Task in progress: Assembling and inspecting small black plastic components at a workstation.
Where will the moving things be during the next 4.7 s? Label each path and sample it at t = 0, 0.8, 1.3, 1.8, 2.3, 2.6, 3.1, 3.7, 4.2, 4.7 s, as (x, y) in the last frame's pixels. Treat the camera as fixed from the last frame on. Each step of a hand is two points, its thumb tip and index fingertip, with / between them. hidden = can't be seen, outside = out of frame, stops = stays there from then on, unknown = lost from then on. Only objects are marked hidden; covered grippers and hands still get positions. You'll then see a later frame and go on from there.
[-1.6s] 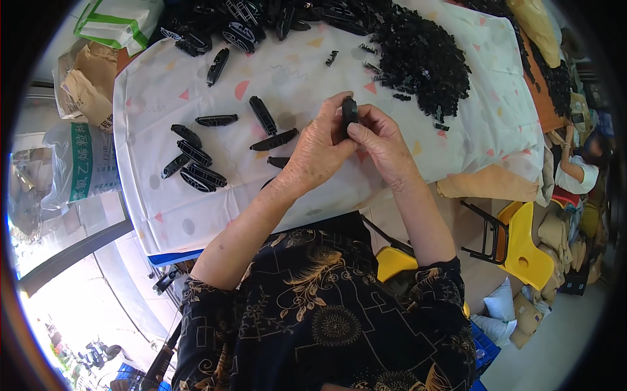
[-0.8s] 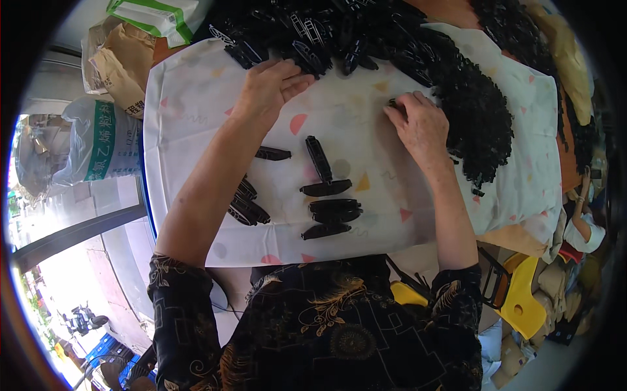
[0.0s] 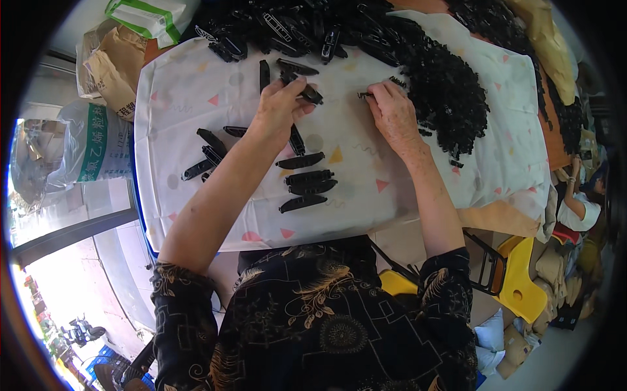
black oblong plastic shell: (303, 89) (362, 181) (360, 213) (360, 203) (363, 155) (368, 144) (364, 178) (357, 166) stops
black oblong plastic shell: (298, 67) (298, 67) (298, 67) (298, 67) (298, 67) (298, 67) (298, 67) (301, 71) (372, 134) (382, 145)
small black plastic clip: (364, 95) (384, 172) (367, 199) hidden hidden hidden hidden hidden hidden hidden
small black plastic clip: (425, 133) (425, 133) (425, 133) (425, 133) (425, 133) (425, 133) (424, 136) (426, 141) (393, 146) hidden
left hand: (301, 78)/(302, 84) (354, 168)/(372, 155) (356, 189)/(377, 190) (365, 200)/(377, 183) (362, 183)/(360, 138) (361, 174)/(367, 131) (348, 197)/(375, 179) (292, 76)/(298, 61) (374, 152)/(368, 129) (375, 166)/(372, 131)
right hand: (372, 98)/(374, 93) (398, 174)/(398, 173) (380, 191)/(372, 192) (376, 187)/(368, 186) (359, 165)/(353, 149) (359, 156)/(355, 144) (429, 143)/(432, 132) (436, 142)/(431, 136) (399, 152)/(396, 149) (391, 154)/(389, 153)

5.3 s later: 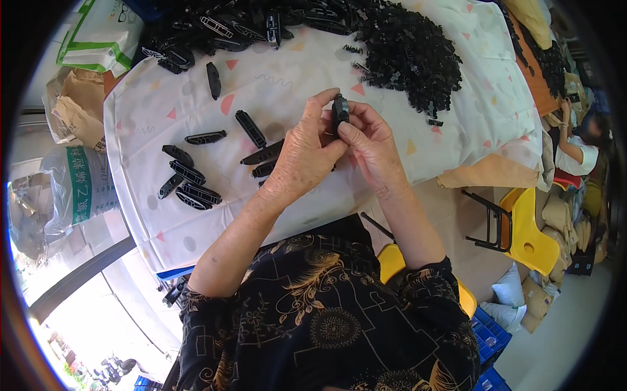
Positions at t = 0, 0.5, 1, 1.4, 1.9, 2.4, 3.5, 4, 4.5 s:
black oblong plastic shell: (339, 115) (310, 124) (293, 137) stops
black oblong plastic shell: (214, 80) (214, 80) (217, 76) (291, 89) (344, 127) (355, 163) (342, 117) (325, 121) (269, 102)
small black plastic clip: hidden hidden (359, 63) (351, 82) (368, 126) (359, 147) hidden hidden hidden
left hand: (344, 139)/(332, 96) (318, 131)/(320, 106) (223, 87)/(210, 68) (286, 97)/(290, 82) (342, 140)/(345, 114) (355, 170)/(362, 136) (340, 142)/(333, 97) (322, 131)/(325, 95) (283, 37)/(266, 33)
right hand: (341, 125)/(338, 105) (343, 110)/(342, 100) (367, 68)/(366, 59) (362, 87)/(361, 82) (381, 133)/(382, 132) (370, 141)/(362, 142) (338, 124)/(334, 109) (339, 100)/(335, 93) (359, 52)/(360, 44)

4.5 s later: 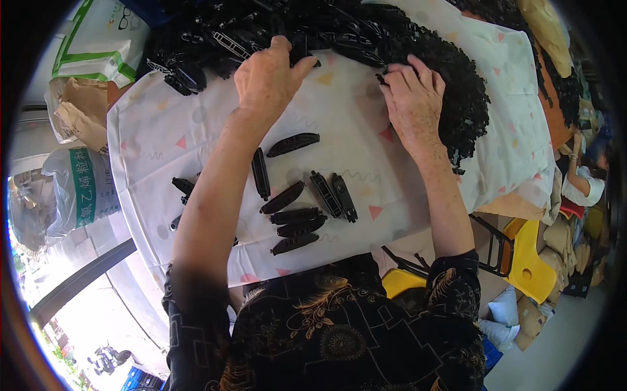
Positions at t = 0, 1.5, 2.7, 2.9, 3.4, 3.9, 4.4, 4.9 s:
black oblong plastic shell: (344, 196) hidden hidden (330, 190) hidden hidden hidden hidden
black oblong plastic shell: (293, 145) (293, 145) (293, 145) (293, 145) (190, 175) hidden hidden hidden
black oblong plastic shell: (298, 51) (361, 202) (341, 196) hidden hidden hidden hidden hidden
bunch of black oblong plastic shells: (274, 198) (274, 198) (274, 198) (253, 217) (184, 211) (127, 211) (119, 203) hidden
left hand: (309, 62)/(289, 54) (360, 210)/(365, 166) (357, 210)/(363, 193) (362, 216)/(365, 204) (254, 211)/(252, 204) (160, 226)/(156, 221) (129, 223)/(126, 224) (175, 124)/(160, 115)
right hand: (390, 87)/(393, 80) (382, 202)/(377, 201) (388, 157)/(363, 145) (331, 149)/(320, 118) (197, 169)/(195, 151) (132, 184)/(134, 178) (106, 192)/(108, 184) outside

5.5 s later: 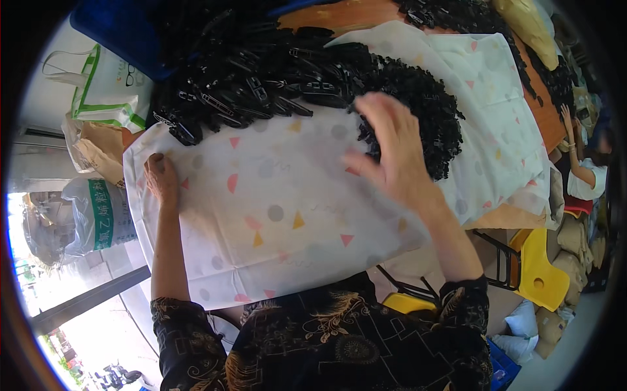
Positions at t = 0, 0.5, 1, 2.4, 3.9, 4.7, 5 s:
black oblong plastic shell: hidden hidden hidden hidden (302, 226) (311, 241) (316, 234)
small black plastic clip: hidden hidden hidden hidden (310, 223) (318, 236) hidden
heap of black oblong plastic shells: (323, 76) (334, 73) (297, 114) (281, 176) (267, 186) stops
left hand: (165, 158)/(161, 155) (166, 159)/(165, 157) (170, 150)/(168, 147) (282, 212)/(284, 207) (289, 224)/(298, 208) (307, 241)/(315, 224) (320, 250)/(316, 216)
right hand: (358, 152)/(366, 113) (328, 45)/(340, 31) (281, 82)/(303, 70) (378, 155)/(377, 151) (315, 227)/(317, 224) (321, 247)/(319, 235) (324, 240)/(320, 211)

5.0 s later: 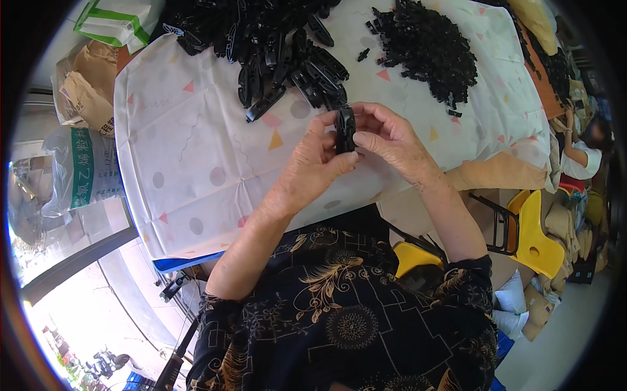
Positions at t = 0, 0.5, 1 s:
black oblong plastic shell: (345, 132) (354, 132) (318, 144)
left hand: (351, 150)/(344, 114) (362, 159)/(352, 108) (328, 150)/(328, 120)
right hand: (357, 136)/(349, 109) (353, 144)/(342, 127) (361, 106)/(354, 89)

